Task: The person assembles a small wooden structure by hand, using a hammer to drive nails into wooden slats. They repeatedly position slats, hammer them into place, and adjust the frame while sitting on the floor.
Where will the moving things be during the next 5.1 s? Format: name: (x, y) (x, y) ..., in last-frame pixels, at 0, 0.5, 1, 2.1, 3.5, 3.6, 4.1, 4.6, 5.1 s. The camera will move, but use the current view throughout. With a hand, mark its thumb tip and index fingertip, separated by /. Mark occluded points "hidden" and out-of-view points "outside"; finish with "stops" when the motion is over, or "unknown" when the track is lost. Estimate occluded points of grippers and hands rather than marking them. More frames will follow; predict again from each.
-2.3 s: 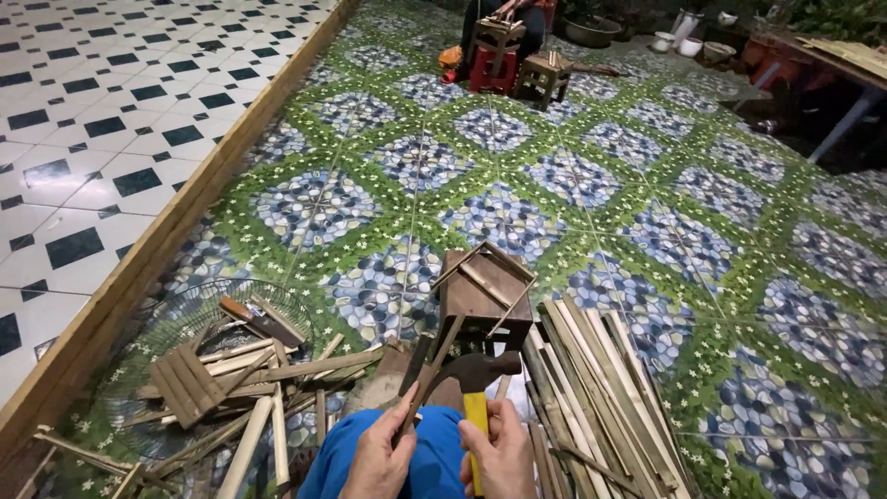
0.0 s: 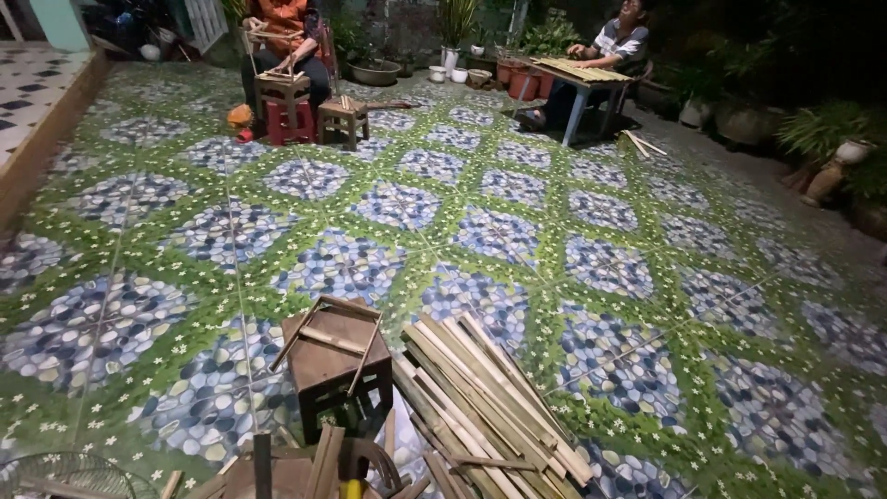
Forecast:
claw hammer with yellow and black handle: hidden hidden (338, 484) outside outside outside outside outside (329, 493)
short flat bamboo slat: hidden hidden (274, 480) outside outside outside outside outside outside
bamboo frame with two crossbars: (263, 469) (263, 469) (263, 469) (263, 469) (263, 469) (263, 469) (263, 469) (263, 469) outside

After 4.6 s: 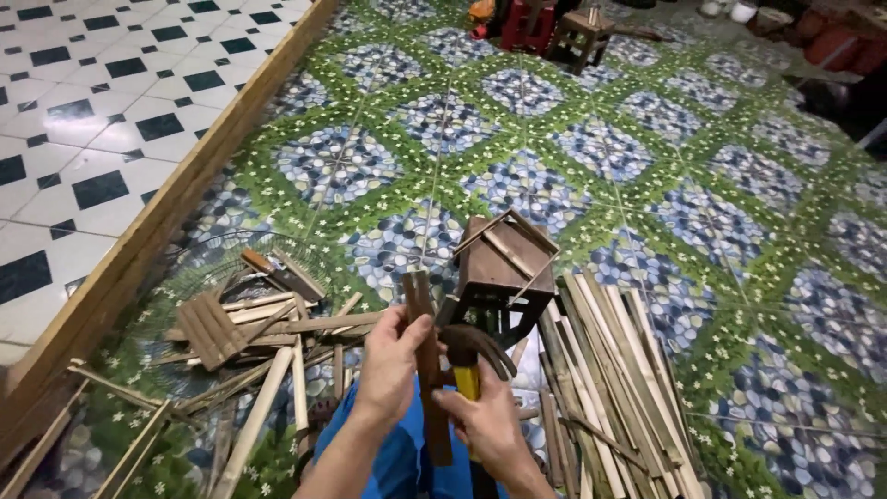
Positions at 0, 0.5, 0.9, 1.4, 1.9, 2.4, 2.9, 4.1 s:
claw hammer with yellow and black handle: (467, 377) (491, 378) (474, 385) (481, 385) (463, 387) (464, 383) (482, 381) (490, 377)
short flat bamboo slat: (428, 367) (462, 371) (446, 379) (453, 384) (435, 390) (433, 388) (402, 384) (404, 380)
bamboo frame with two crossbars: (443, 333) (430, 356) (393, 361) (410, 355) (403, 354) (418, 361) (418, 361) (432, 357)
left hand: (424, 314)/(425, 319) (422, 393)/(424, 385) (423, 392)/(425, 396) (424, 393)/(430, 397) (422, 392)/(417, 402) (430, 384)/(421, 374) (403, 379)/(411, 379) (400, 379)/(408, 379)
right hand: (439, 393)/(446, 368) (467, 377)/(476, 369) (450, 382)/(457, 377) (455, 386)/(462, 380) (439, 391)/(450, 382) (439, 392)/(451, 383) (457, 383)/(464, 378) (471, 380)/(474, 377)

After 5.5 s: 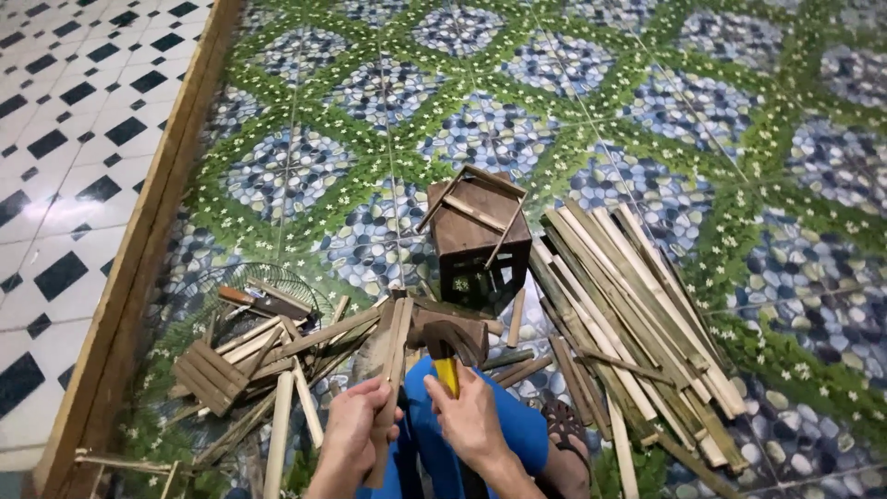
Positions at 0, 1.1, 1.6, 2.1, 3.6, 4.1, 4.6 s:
claw hammer with yellow and black handle: (446, 371) (414, 374) (412, 376) (410, 381) (427, 378) (424, 373) (422, 353)
left hand: (387, 387)/(388, 378) (380, 397)/(395, 383) (364, 392)/(382, 387) (383, 382)/(400, 382) (379, 391)/(383, 378) (381, 402)/(391, 386) (387, 406)/(400, 384)
right hand: (428, 375)/(435, 392) (405, 391)/(408, 377) (400, 391)/(409, 382) (406, 394)/(408, 379) (418, 395)/(431, 391) (414, 393)/(426, 396) (414, 383)/(427, 380)

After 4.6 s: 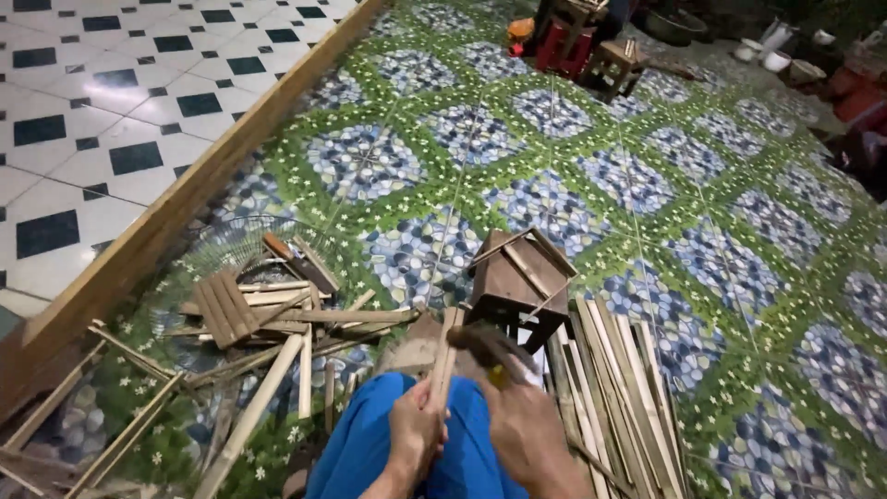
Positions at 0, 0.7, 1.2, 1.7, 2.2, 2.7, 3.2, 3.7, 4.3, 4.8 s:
claw hammer with yellow and black handle: (496, 369) (531, 383) hidden hidden hidden hidden hidden hidden hidden hidden
short flat bamboo slat: (439, 380) (436, 377) (376, 368) (387, 362) (401, 374) (392, 355) (398, 339) stops
bamboo frame with two crossbars: hidden hidden (431, 375) (446, 383) (464, 381) (451, 354) (450, 337) (447, 339) (451, 344) (454, 345)
left hand: (436, 402)/(450, 389) (435, 384)/(445, 389) (372, 368)/(385, 375) (374, 379)/(396, 371) (418, 360)/(421, 364) (416, 309)/(411, 290) (423, 299)/(421, 285) (430, 307)/(428, 286) (409, 292)/(431, 290) (409, 297)/(424, 293)
right hand: (483, 391)/(488, 394) (513, 397)/(530, 396) unknown

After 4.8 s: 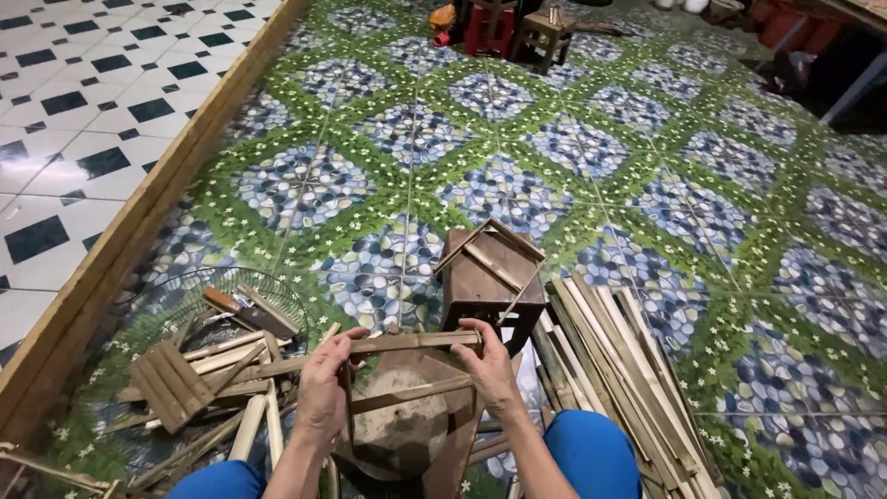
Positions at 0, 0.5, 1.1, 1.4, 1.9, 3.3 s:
short flat bamboo slat: (346, 399) (346, 398) (346, 397) (349, 403) (350, 436) (331, 451)
bamboo frame with two crossbars: (412, 383) (411, 381) (412, 383) (414, 385) (422, 408) (395, 440)
left hand: (346, 341)/(364, 331) (344, 338)/(359, 331) (345, 341)/(358, 329) (342, 335)/(360, 326) (347, 342)/(370, 336) (354, 465)/(353, 441)
right hand: (455, 344)/(459, 325) (466, 339)/(465, 327) (467, 342)/(469, 322) (471, 333)/(464, 327) (474, 328)/(469, 327) (447, 389)/(451, 382)

